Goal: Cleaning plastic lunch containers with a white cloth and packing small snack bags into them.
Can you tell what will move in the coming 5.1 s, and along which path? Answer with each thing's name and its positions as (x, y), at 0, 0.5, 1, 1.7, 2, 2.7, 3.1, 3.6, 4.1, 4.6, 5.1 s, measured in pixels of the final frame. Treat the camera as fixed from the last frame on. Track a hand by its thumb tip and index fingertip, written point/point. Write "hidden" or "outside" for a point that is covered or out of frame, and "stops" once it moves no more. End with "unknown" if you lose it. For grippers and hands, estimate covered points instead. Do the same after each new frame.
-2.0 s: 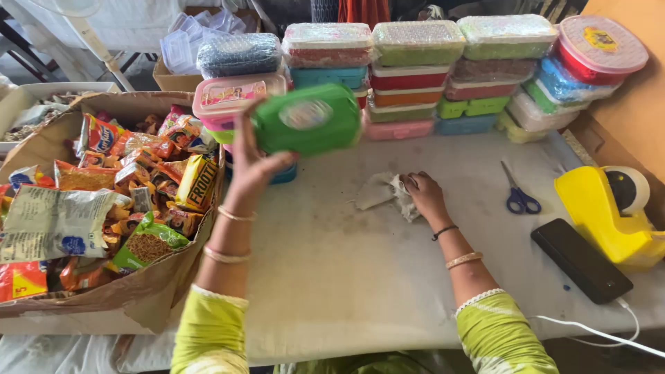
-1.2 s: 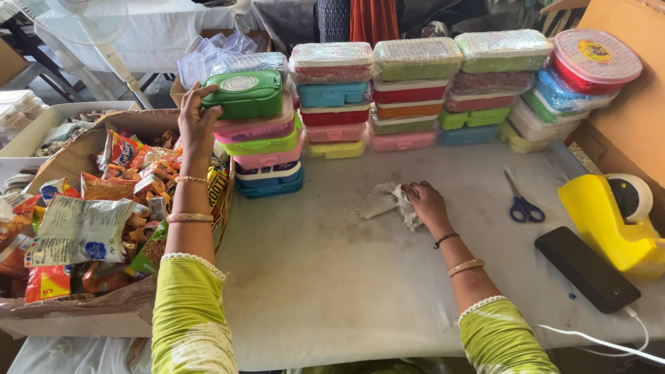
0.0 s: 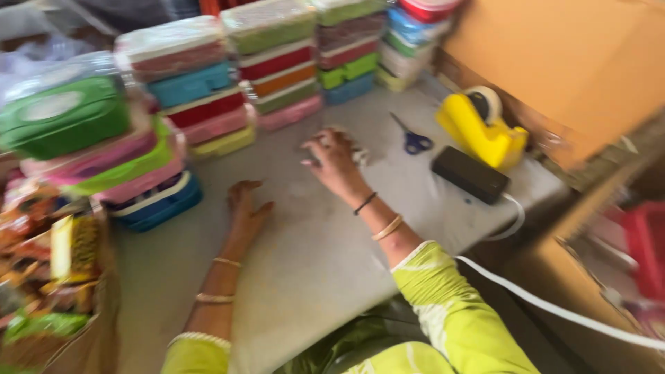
white cloth: (348, 149) (340, 137) stops
white charging cable: (488, 270) (488, 270) (488, 270) (488, 270) (488, 270) (572, 242) (571, 213) (650, 210) (642, 326) stops
red open container: (646, 249) (646, 249) (646, 249) (646, 249) (646, 249) (646, 249) (646, 249) (663, 258) outside outside outside
left hand: (272, 206)/(259, 184) (268, 205)/(264, 188) (261, 203)/(256, 190) (265, 202)/(263, 188) (371, 240)/(380, 227) (544, 282)/(557, 250) (555, 263)/(599, 198) (499, 262)/(543, 230) (355, 220)/(364, 208) (339, 211)/(345, 203) (342, 210)/(348, 203)
right hand: (305, 163)/(305, 147) (394, 343)/(392, 341) (509, 297)/(524, 304) (501, 271)/(516, 276) (457, 288)/(467, 283) (417, 329)/(407, 309) (539, 238)/(537, 240) (602, 215)/(603, 203) outside (636, 237)/(655, 231) outside

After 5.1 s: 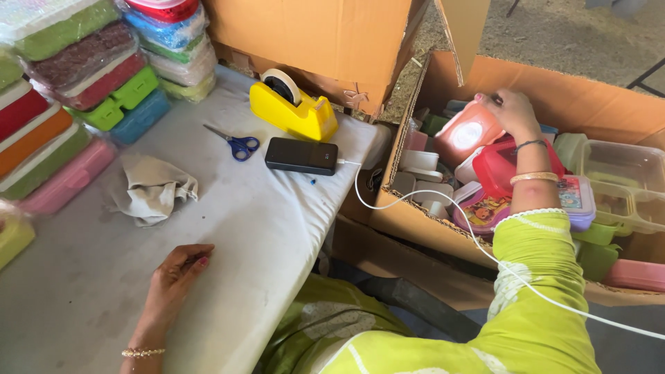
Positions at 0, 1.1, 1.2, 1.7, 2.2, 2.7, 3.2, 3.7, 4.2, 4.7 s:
orange lunch box with round sticker: (469, 132) (483, 120) stops
small white plastic container: (419, 162) (409, 160) (412, 151) (444, 95) (426, 107) stops
clear lid with cartoon print: hidden hidden hidden (431, 171) (428, 173) (435, 165) (455, 124) (477, 114) (449, 165) (450, 172)
right hand: (477, 98)/(496, 106) (411, 179)/(408, 148) (414, 167)/(417, 148) (447, 94)/(462, 81) (425, 180)/(423, 154) (434, 156)/(429, 153) (471, 83)/(465, 91) (505, 71)/(496, 82) (440, 159)/(438, 150) (432, 163)/(430, 151)

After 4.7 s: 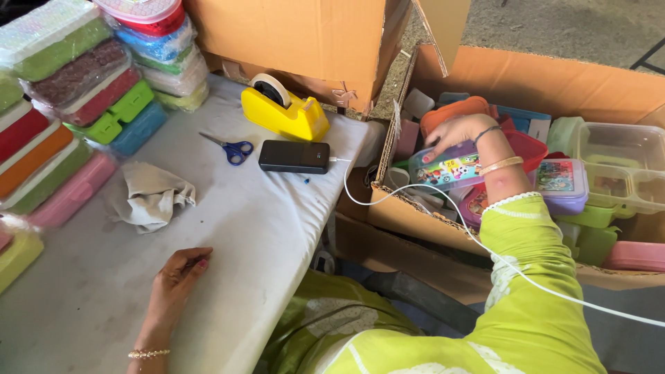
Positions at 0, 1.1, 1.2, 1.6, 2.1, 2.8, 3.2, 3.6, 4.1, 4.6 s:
clear lid with cartoon print: (447, 167) (444, 153) (446, 139) (469, 152) (498, 113) (462, 112) (358, 165) (294, 204) (246, 214) (277, 222)
bright green open container: (414, 182) (414, 182) (414, 182) (410, 170) (436, 99) (422, 78) (302, 193) (254, 252) (193, 259) (187, 264)
left hand: (203, 264)/(207, 252) (204, 264)/(208, 252) (205, 263)/(209, 252) (205, 263)/(209, 251) (205, 262)/(209, 252) (205, 261)/(209, 251) (251, 273)/(235, 230) (255, 275)/(226, 231) (144, 274)/(150, 252) (340, 306)/(358, 272)
right hand: (429, 159)/(427, 147) (421, 150)/(427, 135) (425, 132)/(431, 110) (421, 157)/(426, 145) (458, 90)/(468, 82) (454, 59)/(462, 52) (314, 158)/(304, 147) (247, 242)/(244, 213) (237, 226)/(223, 204) (347, 66)/(322, 78)

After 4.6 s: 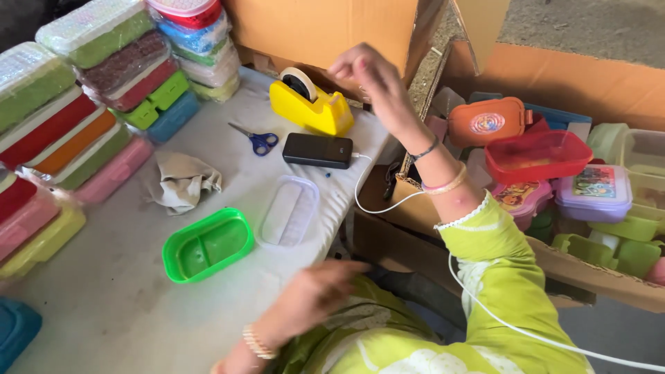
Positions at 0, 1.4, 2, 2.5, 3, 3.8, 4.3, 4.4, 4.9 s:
white cloth: (185, 181) (185, 181) (185, 181) (185, 181) (185, 181) (164, 190) (116, 255) (111, 253) (103, 273)
white charging cable: (453, 272) (406, 177) (471, 201) (428, 238) (304, 209) stops
bright green open container: (208, 245) (208, 245) (208, 245) (211, 244) (204, 246) (139, 252) (125, 272) (114, 273) (102, 278)
left hand: (345, 296)/(365, 265) (402, 221)/(419, 154) (252, 267)/(259, 246) (223, 266)/(223, 254) (173, 260)/(151, 243) (92, 273)/(85, 263) (75, 285)/(88, 268) (67, 289)/(77, 270) (42, 308)/(47, 284)
right hand: (361, 61)/(338, 73) (425, 112)/(419, 106) (504, 191)/(507, 160) (497, 246)/(482, 223) (294, 252)/(292, 231) (159, 187)/(155, 179) (128, 309)/(123, 290) (123, 306)/(105, 283) (130, 299)/(117, 291)

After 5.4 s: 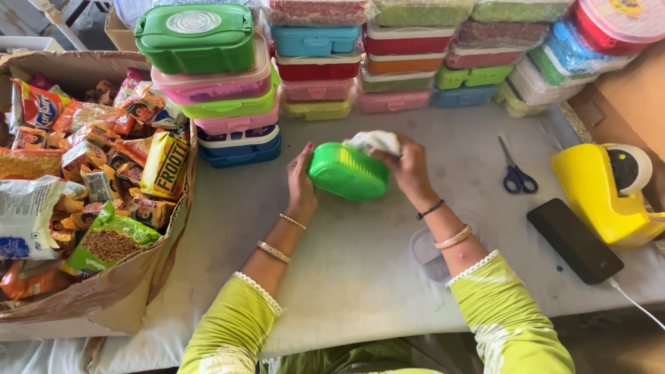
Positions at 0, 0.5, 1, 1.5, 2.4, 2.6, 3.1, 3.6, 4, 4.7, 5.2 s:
white cloth: (374, 143) (359, 161) (370, 147) (390, 141) (363, 172) (353, 187) (458, 121) (417, 130) (394, 149) (404, 172) (407, 148)
clear lid with cartoon print: (439, 250) (439, 250) (439, 250) (439, 250) (439, 250) (439, 250) (447, 251) (366, 162) (369, 166) (362, 201) (358, 169)
bright green open container: (349, 171) (351, 172) (353, 172) (371, 171) (350, 178) (350, 179) (355, 205) stops
left hand: (307, 149)/(316, 151) (339, 175)/(344, 159) (303, 152)/(313, 170) (337, 163)/(339, 152) (321, 153)/(332, 156) (318, 154)/(329, 157) (422, 287)/(437, 264) (341, 166)/(344, 167) (350, 168)/(351, 175) (354, 164)/(366, 163) (327, 153)/(325, 144)
right hand: (371, 150)/(374, 139) (350, 176)/(348, 156) (395, 137)/(373, 136) (426, 128)/(407, 130) (365, 181)/(362, 171) (348, 185)/(348, 177) (504, 108)/(490, 95) (436, 139)/(427, 130) (407, 138)/(404, 120) (426, 169)/(412, 164) (443, 134)/(423, 144)

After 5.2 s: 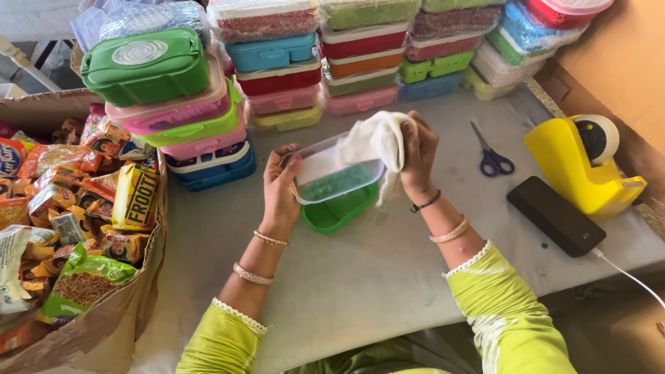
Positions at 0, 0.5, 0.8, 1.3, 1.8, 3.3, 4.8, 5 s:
white cloth: (376, 143) (347, 163) (339, 142) (356, 143) (425, 138) stops
clear lid with cartoon print: (336, 169) (331, 174) (321, 175) (315, 167) (330, 157) (366, 162) stops
orange Kurkure snack bag with silver back: (18, 270) (18, 270) (18, 270) (18, 270) (18, 270) (18, 270) (271, 189) (316, 183)
left hand: (298, 158)/(295, 149) (290, 160)/(295, 155) (283, 157)/(288, 152) (275, 150)/(277, 146) (288, 156)/(291, 151) (318, 245)/(321, 218) (261, 207)/(258, 179) (307, 185)/(312, 163)
right hand: (402, 125)/(387, 137) (317, 197)/(313, 177) (330, 176)/(335, 166) (346, 169)/(359, 158) (370, 131)/(380, 109) (397, 147)/(390, 139) (370, 141)/(366, 137) (355, 162)/(339, 146)

